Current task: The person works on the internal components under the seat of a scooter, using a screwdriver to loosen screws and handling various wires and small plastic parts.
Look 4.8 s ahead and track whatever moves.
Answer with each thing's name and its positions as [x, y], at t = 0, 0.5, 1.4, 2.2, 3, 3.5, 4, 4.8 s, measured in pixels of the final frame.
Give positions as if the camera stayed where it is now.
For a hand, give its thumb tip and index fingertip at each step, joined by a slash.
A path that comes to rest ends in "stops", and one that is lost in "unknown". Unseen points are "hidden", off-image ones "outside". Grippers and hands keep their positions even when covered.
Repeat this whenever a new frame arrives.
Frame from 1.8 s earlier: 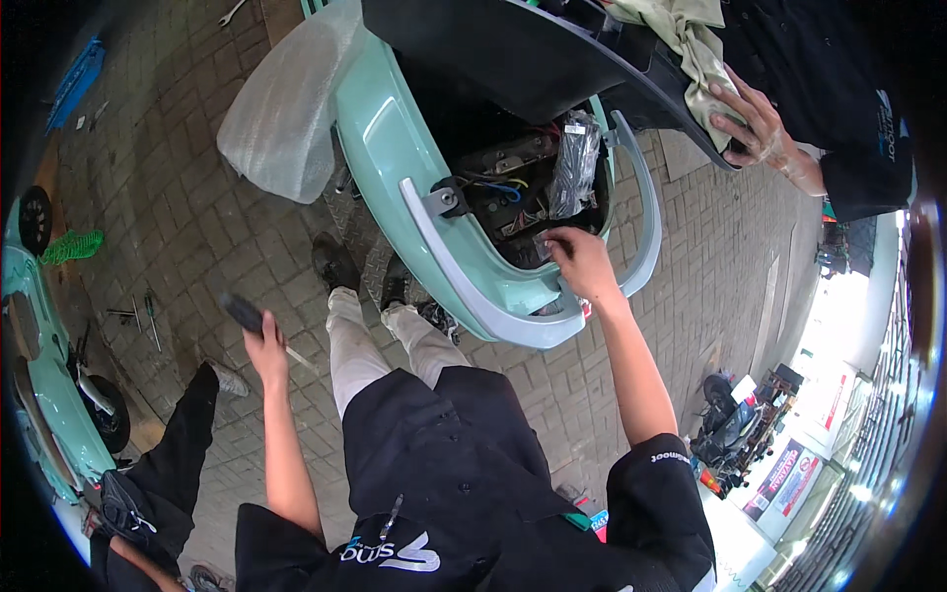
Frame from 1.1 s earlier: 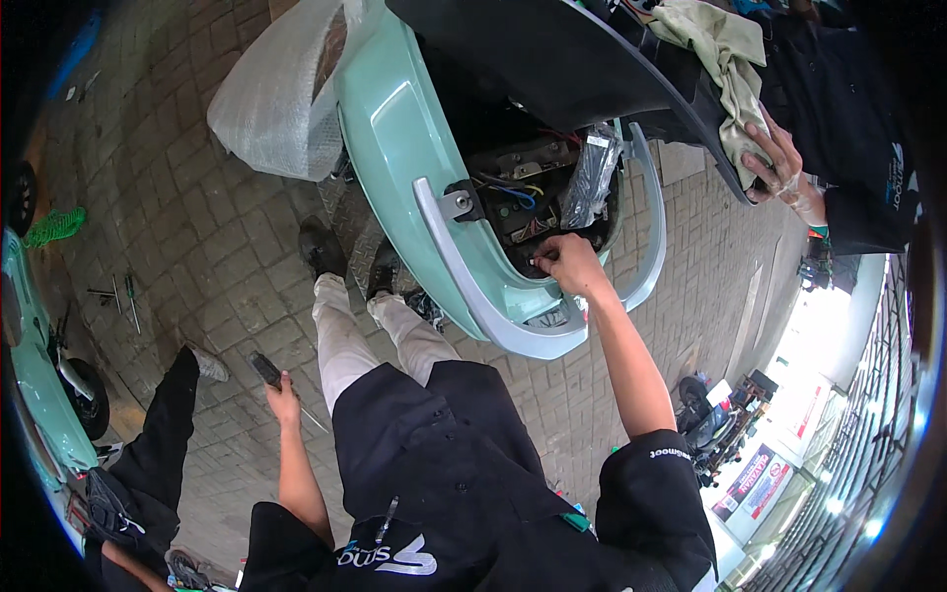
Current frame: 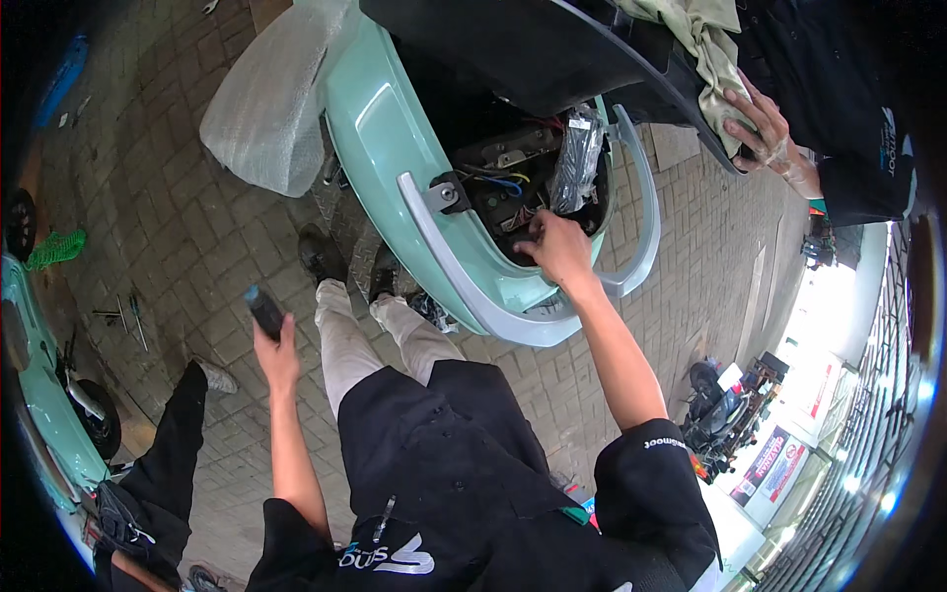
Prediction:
black and yellow screwdriver: [275, 329] [605, 366] [610, 297] [623, 266] stops
left hand: [289, 318]/[279, 311] [608, 387]/[627, 376] [474, 187]/[450, 158] [469, 188]/[450, 165] stops
right hand: [527, 249]/[541, 234] [565, 314]/[571, 298] [563, 269]/[575, 264] [572, 256]/[587, 253] stops

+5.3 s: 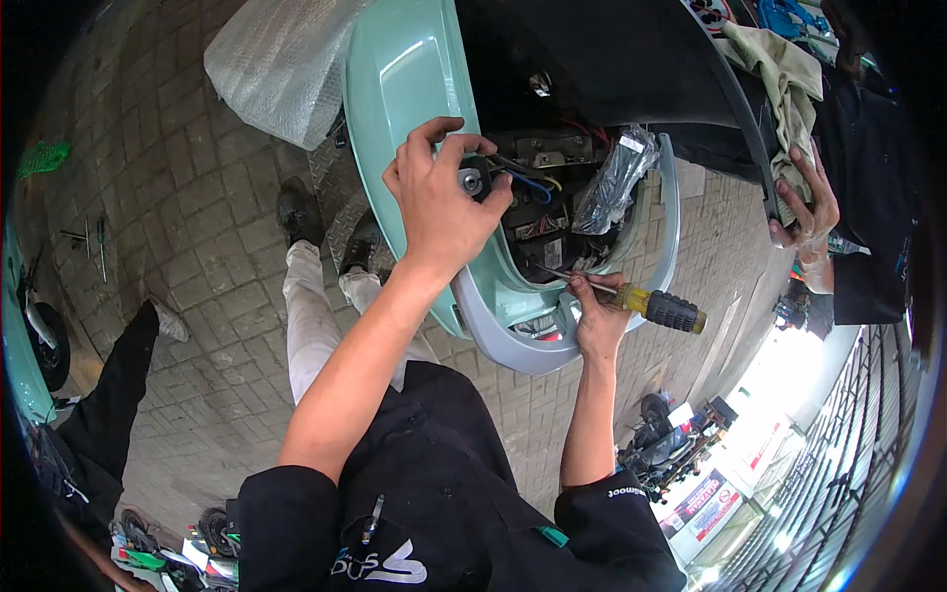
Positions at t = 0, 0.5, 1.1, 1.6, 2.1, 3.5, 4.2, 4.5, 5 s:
black and yellow screwdriver: [630, 297] [627, 298] [624, 297] [654, 313] [471, 255] [299, 239] [229, 197] stops
right hand: [577, 277]/[592, 279] [574, 279]/[592, 281] [571, 280]/[585, 282] [607, 295]/[622, 298] [490, 365]/[494, 343] [599, 231]/[620, 211] [606, 241]/[614, 219] [601, 239]/[607, 223] [599, 234]/[606, 217]

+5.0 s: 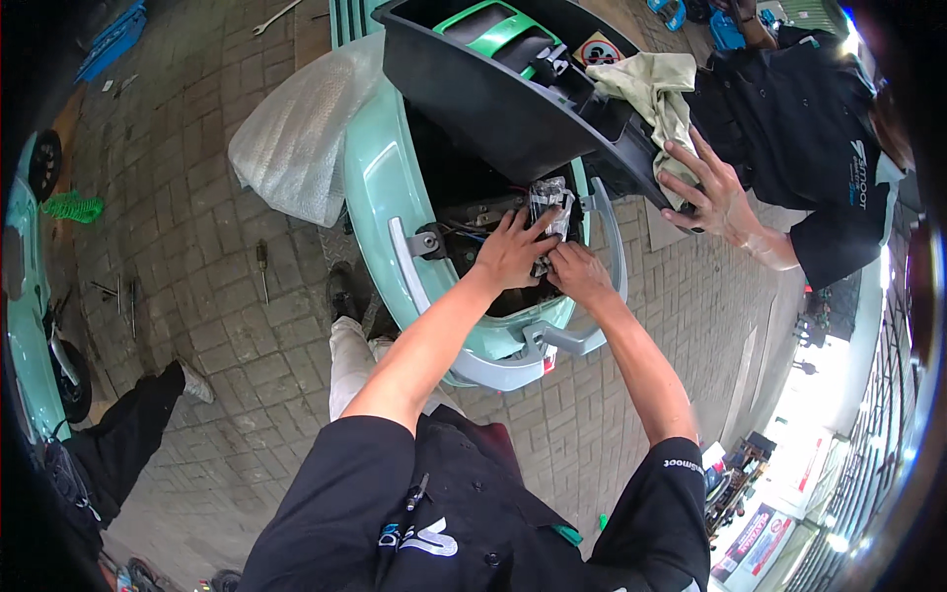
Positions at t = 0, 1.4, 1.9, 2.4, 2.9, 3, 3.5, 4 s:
black module wrapped in clear plastic: [549, 219] [535, 249] [527, 250] [520, 245] [518, 244] stops
left hand: [534, 275]/[557, 238] [533, 276]/[555, 245] [561, 265]/[551, 258] [547, 263]/[541, 255] [547, 265]/[551, 250] [547, 264]/[552, 248] [546, 265]/[549, 254] [542, 264]/[543, 254]
right hand: [554, 275]/[555, 259] [542, 273]/[546, 268] [554, 275]/[558, 268] [555, 270]/[561, 267] [553, 269]/[557, 266] [555, 270]/[557, 267] [552, 269]/[559, 267] [569, 291]/[567, 266]

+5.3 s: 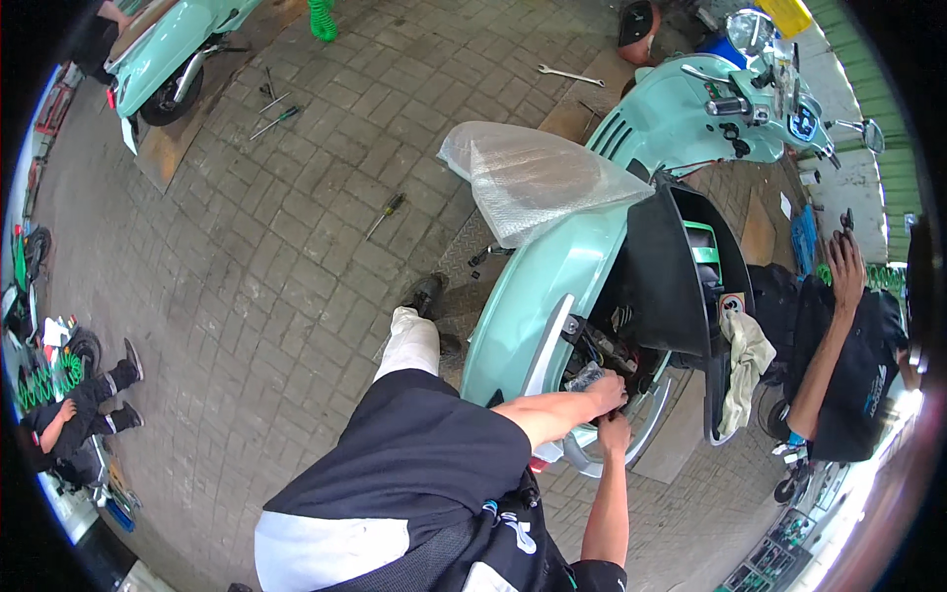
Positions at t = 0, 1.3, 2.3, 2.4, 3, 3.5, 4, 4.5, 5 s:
black module wrapped in clear plastic: [592, 382] [605, 378] [602, 367] [602, 363] [610, 361] [637, 359] [458, 294] [344, 358] [337, 365]
wire with white plug connector: hidden hidden hidden hidden [642, 397] [614, 412] [589, 414] [579, 419] [581, 425]
left hand: [611, 400]/[617, 395] [621, 394]/[627, 388] [620, 397]/[638, 388] [624, 394]/[639, 387] [633, 384]/[643, 381] [612, 378]/[640, 333] [472, 316]/[447, 266] [358, 358]/[332, 335] [348, 363]/[322, 346]
right hand: [601, 412]/[606, 416] [620, 407]/[623, 410] [622, 401]/[627, 404] [622, 400]/[627, 404] [625, 398]/[627, 404] [613, 416]/[618, 414] [594, 418]/[596, 415] [585, 421]/[588, 421] [584, 425]/[589, 426]

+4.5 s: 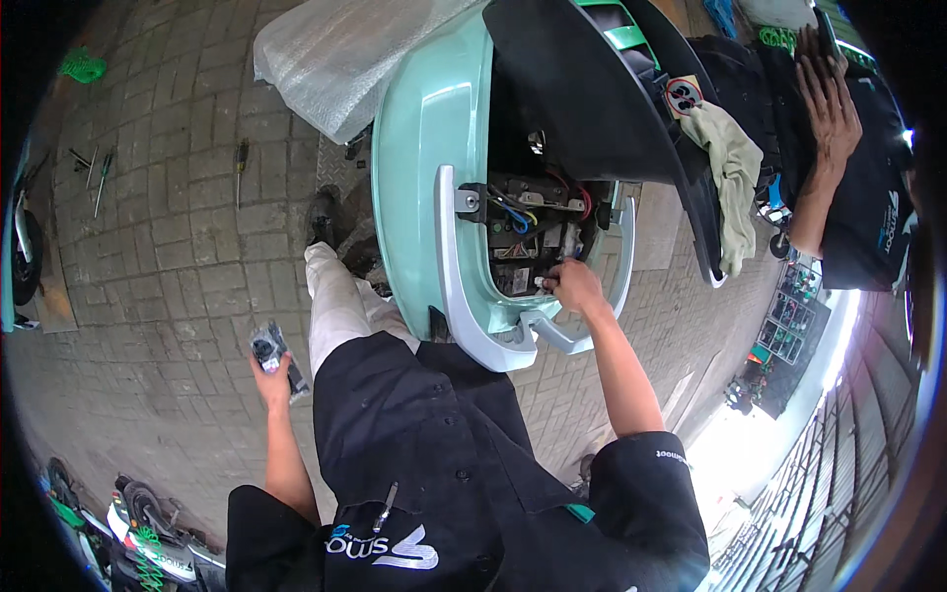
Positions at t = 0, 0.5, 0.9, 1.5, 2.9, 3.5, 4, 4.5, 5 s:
black module wrapped in clear plastic: [277, 360] [279, 367] [277, 373] [263, 349] [294, 313] [295, 312] [264, 318] [238, 334] [229, 328]
wire with white plug connector: [540, 283] [546, 285] [543, 286] [558, 272] [542, 275] [535, 276] [553, 275] [567, 244] [561, 224]
left hand: [287, 352]/[253, 346] [285, 360]/[256, 359] [282, 365]/[254, 364] [241, 341]/[268, 337] [269, 301]/[301, 302] [271, 297]/[303, 298] [241, 309]/[262, 301] [217, 322]/[237, 313] [211, 317]/[230, 308]
right hand: [548, 283]/[551, 279] [549, 286]/[557, 282] [550, 287]/[558, 278] [560, 280]/[561, 264] [548, 282]/[547, 269] [540, 278]/[546, 269] [551, 272]/[554, 267] [564, 251]/[571, 234] [565, 245]/[566, 229]

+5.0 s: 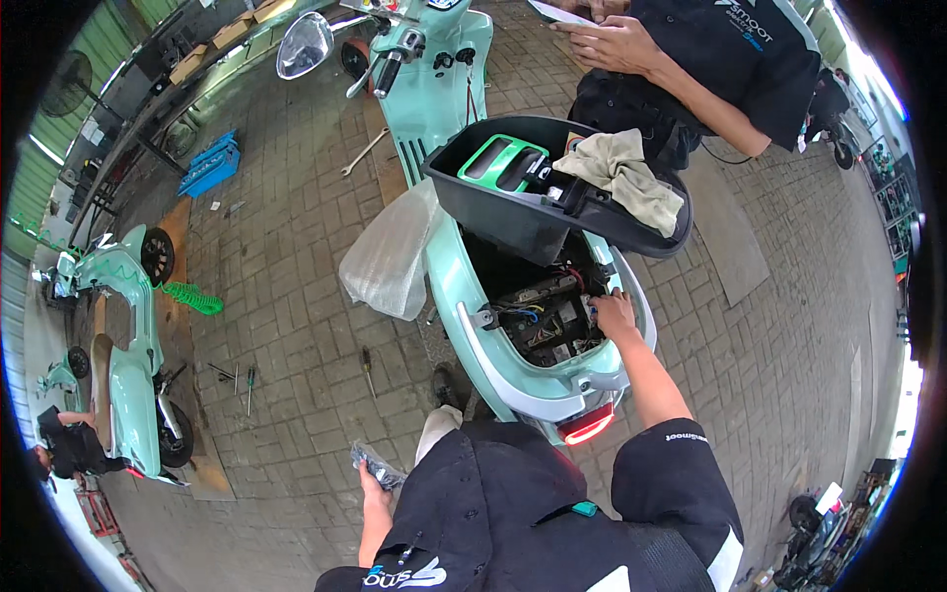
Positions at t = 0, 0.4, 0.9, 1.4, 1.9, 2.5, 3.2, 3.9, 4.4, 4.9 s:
black module wrapped in clear plastic: [377, 468] [377, 467] [372, 471] [371, 471] [357, 468] [311, 409] [356, 405] [388, 374] [422, 379] [403, 382]
bundle of black parts with cable and plastic bag: hidden hidden hidden hidden hidden [519, 450] [519, 450] [514, 444] [476, 410] [470, 398]
left hand: [361, 459]/[378, 456] [362, 461]/[380, 458] [359, 463]/[377, 462] [359, 464]/[376, 463] [346, 455]/[364, 456] [305, 392]/[317, 399] [359, 397]/[359, 401] [395, 372]/[385, 375] [423, 376]/[418, 371] [392, 378]/[398, 374]
right hand: [598, 315]/[593, 304] [601, 312]/[592, 305] [598, 311]/[591, 303] [599, 308]/[595, 309] [625, 326]/[621, 319] [467, 545]/[469, 547] [491, 477]/[494, 476] [528, 448]/[535, 446] [477, 399]/[487, 392] [464, 341]/[469, 333]

